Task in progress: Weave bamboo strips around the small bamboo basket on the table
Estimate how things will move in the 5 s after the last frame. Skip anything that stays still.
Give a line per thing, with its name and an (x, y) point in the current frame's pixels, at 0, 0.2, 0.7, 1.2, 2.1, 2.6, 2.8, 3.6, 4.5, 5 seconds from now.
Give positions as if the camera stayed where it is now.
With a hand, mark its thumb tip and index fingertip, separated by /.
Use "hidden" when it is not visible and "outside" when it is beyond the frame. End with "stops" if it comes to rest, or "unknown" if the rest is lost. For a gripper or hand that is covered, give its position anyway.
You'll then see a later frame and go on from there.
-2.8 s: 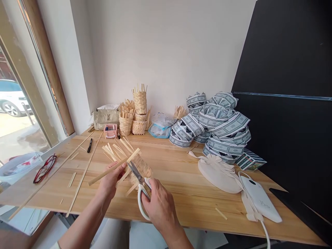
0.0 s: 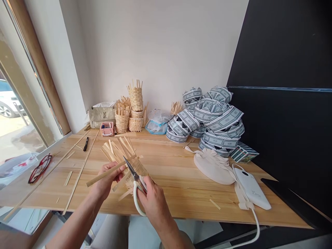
small woven bamboo basket: (134, 169) (133, 170) (127, 172) (128, 175) stops
white-handled scissors: (136, 178) (135, 181) (168, 178) (167, 180) (165, 183) stops
short bamboo strip: (113, 169) (110, 167) (105, 165) (106, 167) (108, 193) (112, 199) (109, 200) (107, 196) (107, 190) (111, 177)
left hand: (126, 166)/(122, 175) (124, 164)/(118, 174) (119, 162)/(111, 173) (121, 165)/(114, 173) (126, 175)/(123, 180) (125, 179)/(123, 186) (126, 179)/(124, 185) (115, 208)/(128, 180) (117, 183)/(120, 176) (115, 177)/(120, 173)
right hand: (139, 185)/(139, 187) (137, 191)/(137, 191) (172, 184)/(172, 185) (152, 169)/(146, 172) (136, 172)/(132, 179) (130, 184)/(133, 184) (130, 183)/(134, 185) (130, 180)/(133, 183) stops

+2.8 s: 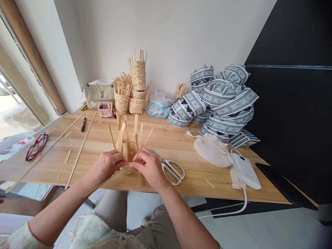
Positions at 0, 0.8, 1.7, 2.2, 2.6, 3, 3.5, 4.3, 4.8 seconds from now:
short bamboo strip: (109, 178) (107, 175) (107, 169) (110, 157) (114, 160) (108, 163) (111, 165) (110, 165) (115, 164)
left hand: (126, 160)/(125, 165) (115, 186)/(128, 161) (117, 164)/(120, 157) (115, 158)/(120, 154) (116, 159)/(120, 156) (116, 159)/(118, 160) (118, 160)/(121, 160) (118, 160)/(120, 158) (124, 159)/(125, 157)
right hand: (130, 164)/(135, 165) (131, 161)/(134, 163) (131, 160)/(133, 163) (130, 160)/(133, 162) (132, 161)/(134, 162) (131, 160)/(134, 163) (139, 161)/(130, 159) (137, 163)/(128, 158) (137, 156)/(133, 160)

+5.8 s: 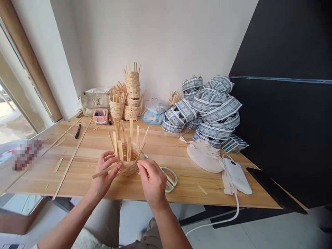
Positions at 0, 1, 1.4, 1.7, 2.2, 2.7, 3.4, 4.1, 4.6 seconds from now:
short bamboo strip: (113, 167) (117, 167) (114, 165) (115, 164) (113, 162) (114, 165) (118, 159) (106, 168) (106, 180)
left hand: (120, 163)/(121, 163) (118, 161)/(123, 161) (123, 160)/(124, 159) (124, 158)/(124, 160) (117, 160)/(122, 160) (122, 163)/(123, 165) (120, 167)/(125, 166) (102, 158)/(115, 157) (108, 179)/(115, 167)
right hand: (141, 164)/(134, 163) (137, 163)/(135, 167) (135, 162)/(135, 166) (134, 163)/(132, 163) (129, 163)/(129, 170) (127, 165)/(127, 170) (126, 164)/(128, 171) (124, 165)/(127, 168) (126, 163)/(128, 170)

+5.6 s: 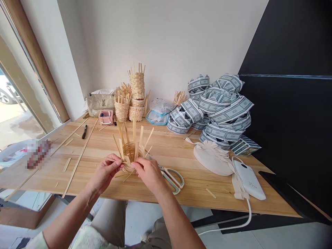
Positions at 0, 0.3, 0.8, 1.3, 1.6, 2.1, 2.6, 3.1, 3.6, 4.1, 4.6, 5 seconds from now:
short bamboo strip: (118, 165) (115, 158) (118, 161) (121, 160) (120, 160) (127, 165) (121, 161) (125, 164) (127, 163) (129, 162) (129, 162) (126, 162)
left hand: (122, 160)/(120, 162) (122, 158)/(119, 160) (126, 156)/(124, 141) (130, 156)/(128, 142) (131, 157)/(127, 143) (131, 164)/(129, 148) (127, 160)/(124, 148) (129, 165)/(126, 151) (130, 165)/(127, 151) (131, 167)/(127, 150) (132, 155)/(128, 158) (119, 156)/(124, 156)
right hand: (133, 162)/(133, 170) (132, 161)/(133, 167) (138, 158)/(137, 158) (144, 154)/(143, 146) (144, 155)/(143, 144) (148, 153)/(142, 145) (145, 154)/(140, 144) (134, 165)/(131, 167) (136, 164)/(133, 166) (136, 164)/(136, 168) (134, 165)/(135, 167) (132, 164)/(135, 167)

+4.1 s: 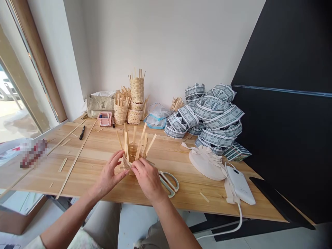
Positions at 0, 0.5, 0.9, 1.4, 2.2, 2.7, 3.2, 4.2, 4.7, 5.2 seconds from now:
small woven bamboo basket: (133, 159) (133, 158) (134, 157) (134, 159) (134, 154) (136, 151) (141, 150) (150, 146) (147, 145) (136, 154)
short bamboo strip: (126, 164) (127, 164) (123, 164) (113, 166) (123, 160) hidden hidden hidden hidden hidden
left hand: (128, 169)/(125, 152) (130, 157)/(126, 160) (117, 157)/(122, 157) (114, 160)/(118, 158) (123, 160)/(127, 157) (126, 151)/(125, 154) (131, 146)/(129, 150) (142, 144)/(138, 149) (143, 142)/(139, 146) (130, 154)/(128, 159)
right hand: (134, 166)/(133, 170) (131, 167)/(132, 169) (129, 166)/(132, 169) (129, 165)/(133, 169) (135, 159)/(133, 161) (135, 155)/(134, 158) (148, 154)/(148, 150) (159, 147)/(161, 139) (147, 142)/(151, 134) (138, 154)/(142, 141)

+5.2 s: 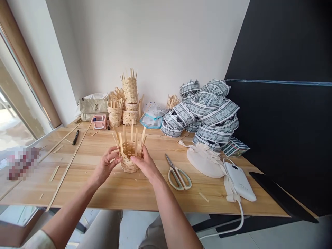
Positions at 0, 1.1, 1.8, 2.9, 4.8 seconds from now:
small woven bamboo basket: (130, 158) (129, 161) (123, 166) (121, 163) (118, 168)
long thin bamboo strip: (40, 161) (40, 161) (40, 161) (40, 161) (35, 138)
left hand: (123, 158)/(122, 163) (119, 159)/(114, 158) (110, 163)/(107, 151) (115, 166)/(116, 152) (34, 230)/(40, 229)
right hand: (132, 157)/(136, 143) (132, 161)/(135, 144) (138, 167)/(136, 155) (129, 165)/(130, 149) unknown

